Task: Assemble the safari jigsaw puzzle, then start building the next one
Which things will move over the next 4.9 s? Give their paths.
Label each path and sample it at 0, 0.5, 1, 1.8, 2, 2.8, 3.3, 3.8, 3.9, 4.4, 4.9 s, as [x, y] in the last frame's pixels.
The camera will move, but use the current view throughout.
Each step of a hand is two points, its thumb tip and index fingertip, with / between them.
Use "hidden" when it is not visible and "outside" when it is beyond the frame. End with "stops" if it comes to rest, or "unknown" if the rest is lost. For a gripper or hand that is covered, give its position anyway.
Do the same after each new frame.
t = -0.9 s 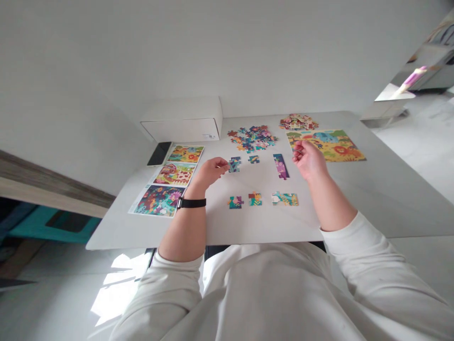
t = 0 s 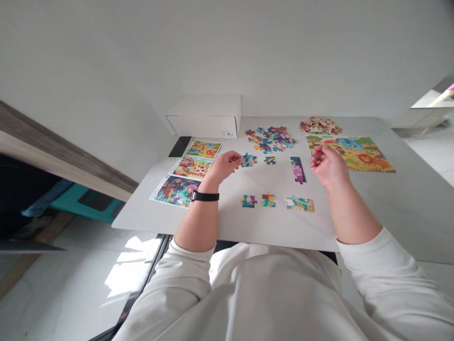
light teal leaf-pattern puzzle piece: [247, 160] [227, 148] [246, 152] [245, 153] [246, 154] [241, 148] [241, 151] [230, 156] [228, 170] [232, 195] [235, 199]
left hand: [243, 162]/[240, 162] [225, 149]/[221, 151] [244, 151]/[239, 156] [244, 153]/[238, 157] [244, 154]/[238, 157] [239, 149]/[233, 152] [240, 150]/[234, 153] [228, 156]/[223, 158] [226, 170]/[222, 170] [229, 191]/[228, 186] [238, 204]/[242, 199]
right hand: [321, 141]/[322, 148] [317, 144]/[319, 149] [314, 149]/[314, 151] [312, 147]/[314, 151] [313, 144]/[314, 151] [251, 204]/[249, 200] [256, 202]/[253, 200] [258, 200]/[251, 194] [258, 201]/[251, 194] [254, 202]/[251, 199] [270, 189]/[265, 184]

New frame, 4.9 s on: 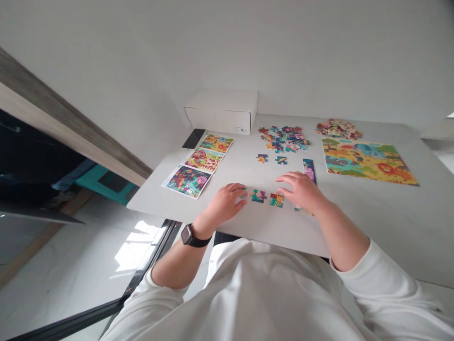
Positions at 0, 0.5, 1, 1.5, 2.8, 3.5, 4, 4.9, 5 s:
left hand: [245, 201]/[250, 196] [247, 199]/[252, 190] [243, 196]/[248, 192] [255, 164]/[256, 161] [251, 168]/[254, 163] stops
right hand: [279, 189]/[274, 184] [278, 196]/[274, 192] [274, 204]/[270, 196] [289, 179]/[285, 176] [288, 144]/[281, 140] [266, 143]/[266, 136] [269, 141]/[269, 135] [269, 133]/[265, 128] [272, 134]/[268, 132]

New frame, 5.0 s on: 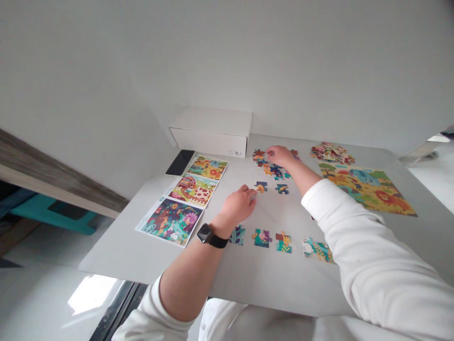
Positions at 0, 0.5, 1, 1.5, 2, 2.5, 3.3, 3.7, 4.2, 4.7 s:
dark blue puzzle piece: hidden hidden hidden hidden hidden hidden [279, 155] [312, 182] [300, 213] [287, 221]
left hand: [253, 200]/[255, 195] [253, 200]/[256, 196] [253, 200]/[256, 196] [253, 201]/[255, 195] [253, 201]/[255, 195] [254, 201]/[256, 195] [254, 200]/[256, 195] [251, 189]/[254, 185] [278, 209]/[276, 204] [288, 225]/[279, 219]
right hand: [269, 157]/[264, 154] [278, 169]/[271, 164] [279, 164]/[271, 159] [290, 164]/[281, 161] [277, 171]/[273, 163] [280, 171]/[273, 164] [276, 152]/[280, 150] [306, 172]/[305, 171] [301, 221]/[297, 201] [295, 223]/[291, 208]

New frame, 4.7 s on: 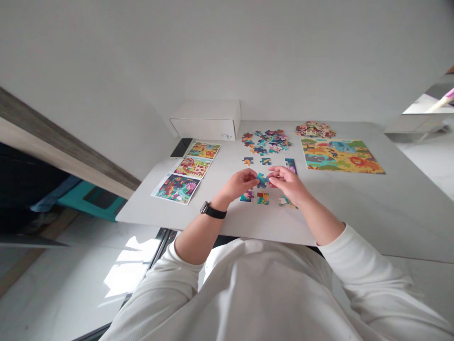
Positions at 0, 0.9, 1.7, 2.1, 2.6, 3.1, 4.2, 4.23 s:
dark blue puzzle piece: [262, 180] [262, 181] [261, 181] [262, 181] [262, 182] [263, 178] [264, 169] [265, 168]
right hand: [267, 180]/[267, 171] [267, 179]/[268, 178] [268, 177]/[267, 175] [265, 185]/[265, 176] [265, 186]/[263, 177] [264, 182]/[267, 182] [270, 177]/[264, 166] [271, 175]/[266, 165]

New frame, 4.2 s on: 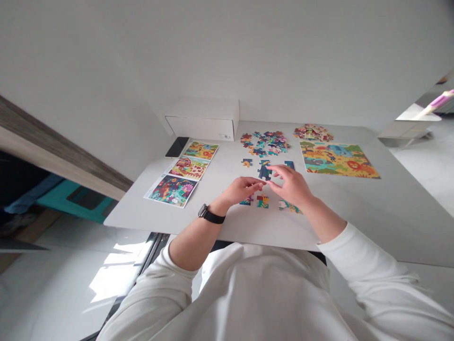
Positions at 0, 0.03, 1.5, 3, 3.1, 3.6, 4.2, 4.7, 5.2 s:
dark blue puzzle piece: [265, 172] [266, 171] [250, 163] [255, 164] stops
left hand: [263, 184]/[263, 188] [261, 183]/[262, 185] [241, 165]/[245, 164] [248, 172]/[253, 167] stops
right hand: [270, 181]/[265, 169] [271, 179]/[266, 168] [258, 167]/[253, 165] [265, 167]/[260, 166] [265, 167]/[260, 166] [282, 147]/[279, 144] [283, 146]/[283, 142] [273, 146]/[274, 142] [277, 148]/[275, 138]

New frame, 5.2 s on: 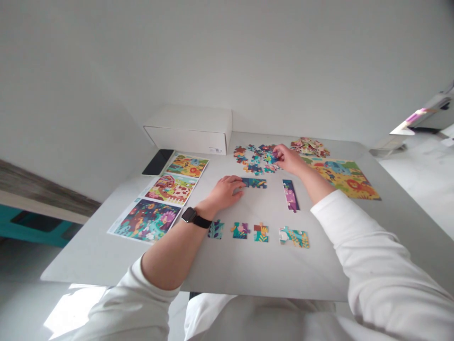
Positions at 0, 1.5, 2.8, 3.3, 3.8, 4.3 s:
purple and green puzzle piece: [273, 156] [300, 199] [292, 218] stops
left hand: [242, 192]/[246, 187] [293, 243]/[298, 240] [290, 236]/[292, 227] [290, 235]/[296, 225] [295, 235]/[300, 225] [295, 235]/[298, 225]
right hand: [275, 165]/[272, 154] [304, 201]/[301, 189] [294, 215]/[293, 209] [296, 214]/[293, 210] stops

